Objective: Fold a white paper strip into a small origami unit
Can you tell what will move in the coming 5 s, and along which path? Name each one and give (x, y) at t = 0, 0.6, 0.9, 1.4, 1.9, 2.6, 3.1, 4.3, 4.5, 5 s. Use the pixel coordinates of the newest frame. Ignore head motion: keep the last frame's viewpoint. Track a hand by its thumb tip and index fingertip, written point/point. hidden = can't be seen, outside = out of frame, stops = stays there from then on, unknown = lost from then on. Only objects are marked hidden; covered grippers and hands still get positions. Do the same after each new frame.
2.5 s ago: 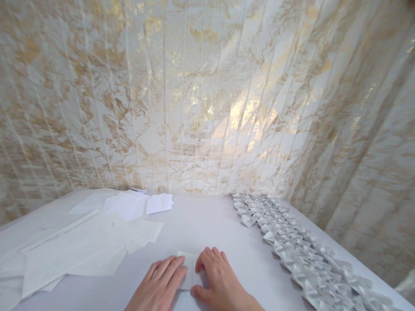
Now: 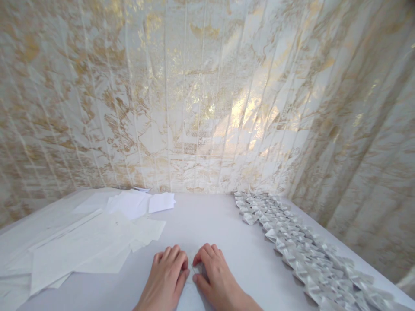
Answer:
small folded white paper: (191, 268) (187, 269) (196, 267) (195, 262) (195, 268) (193, 280) (192, 277) stops
left hand: (185, 269)/(188, 273) (168, 275)/(180, 274) (189, 290)/(199, 279) (189, 295)/(202, 277) (186, 285)/(194, 282) (174, 276)/(187, 286) (189, 290)/(192, 285) (178, 289)/(196, 281) (175, 292)/(195, 279) (176, 294)/(195, 278)
right hand: (202, 280)/(193, 271) (203, 281)/(192, 269) (201, 278)/(192, 254) (203, 275)/(195, 247) (204, 266)/(196, 260) (209, 268)/(195, 261) (197, 277)/(195, 279) (198, 280)/(197, 280) (199, 282)/(195, 279) (195, 286)/(194, 278)

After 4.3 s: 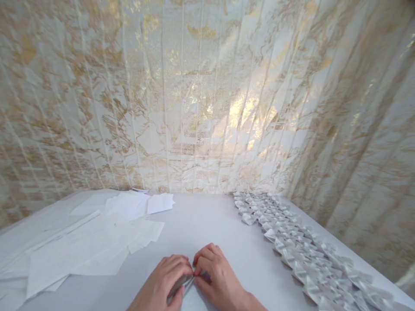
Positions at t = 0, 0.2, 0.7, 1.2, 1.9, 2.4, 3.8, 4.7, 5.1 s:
small folded white paper: (189, 280) (189, 280) (189, 279) (188, 278) (188, 277) (187, 271) (189, 272) (202, 250) (188, 282)
left hand: (176, 291)/(195, 282) (173, 293)/(194, 280) (175, 296)/(193, 279) (172, 293)/(188, 282) (174, 288)/(185, 276) (182, 277)/(178, 288) (175, 285)/(189, 258) (176, 277)/(182, 243) (175, 308)/(191, 273)
right hand: (197, 281)/(195, 281) (197, 283)/(194, 280) (193, 287)/(192, 278) (195, 287)/(190, 277) (198, 284)/(191, 279) (194, 278)/(192, 279) (198, 277)/(196, 266) (208, 257)/(206, 260) (203, 282)/(194, 278)

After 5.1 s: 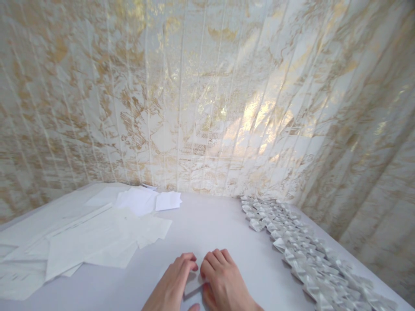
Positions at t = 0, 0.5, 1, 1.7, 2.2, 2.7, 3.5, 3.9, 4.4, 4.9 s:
small folded white paper: (194, 282) (197, 269) (200, 269) (202, 271) (198, 271) (198, 271) (200, 271) (199, 271) stops
left hand: (180, 307)/(198, 275) (187, 274)/(186, 282) (186, 274)/(187, 280) (193, 281)/(200, 283) (190, 281)/(194, 285) (178, 277)/(184, 287) (181, 281)/(190, 280) (182, 277)/(189, 280) (182, 275)/(187, 280) (181, 267)/(188, 279)
right hand: (209, 285)/(200, 279) (209, 266)/(211, 272) (209, 266)/(216, 273) (214, 269)/(206, 269) (212, 279)/(197, 285) (219, 272)/(211, 288) (223, 276)/(222, 292) (216, 273)/(202, 277) (207, 275)/(199, 274) (204, 281)/(198, 274)

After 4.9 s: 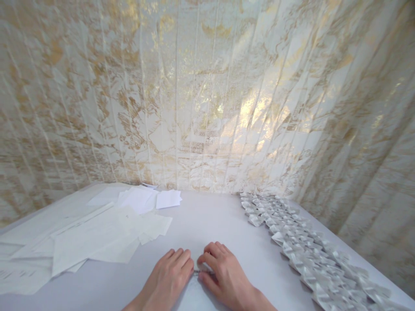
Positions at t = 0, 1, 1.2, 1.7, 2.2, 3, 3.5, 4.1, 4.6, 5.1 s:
small folded white paper: (196, 266) (199, 273) (203, 272) (201, 271) (200, 267) (200, 274) (200, 268) (196, 260) (197, 261) (200, 269)
left hand: (181, 262)/(189, 273) (199, 283)/(198, 252) (200, 273)/(200, 257) (200, 266)/(198, 273) (197, 259)/(195, 276) (198, 271)/(189, 283) (196, 272)/(189, 281) (195, 263)/(186, 279) (195, 261)/(187, 278) (199, 264)/(189, 283)
right hand: (204, 274)/(198, 268) (207, 275)/(188, 267) (206, 263)/(193, 267) (204, 265)/(189, 258) (208, 262)/(195, 251) (205, 253)/(206, 272) (199, 264)/(202, 274) (203, 280)/(194, 277) (200, 285)/(196, 285) (204, 275)/(199, 261)

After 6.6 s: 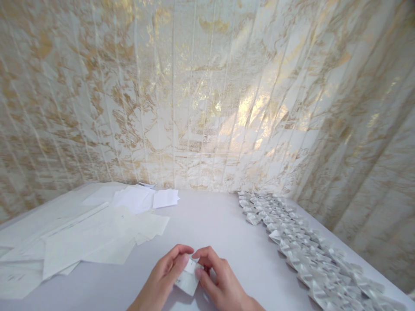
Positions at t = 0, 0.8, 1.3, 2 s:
small folded white paper: (188, 276) (194, 265) (199, 275) (200, 279)
left hand: (189, 253)/(194, 257) (190, 261)/(185, 272) (183, 280)/(191, 274) (190, 278)/(192, 276)
right hand: (196, 273)/(193, 264) (197, 260)/(200, 274) (219, 273)/(194, 264) (212, 289)/(202, 279)

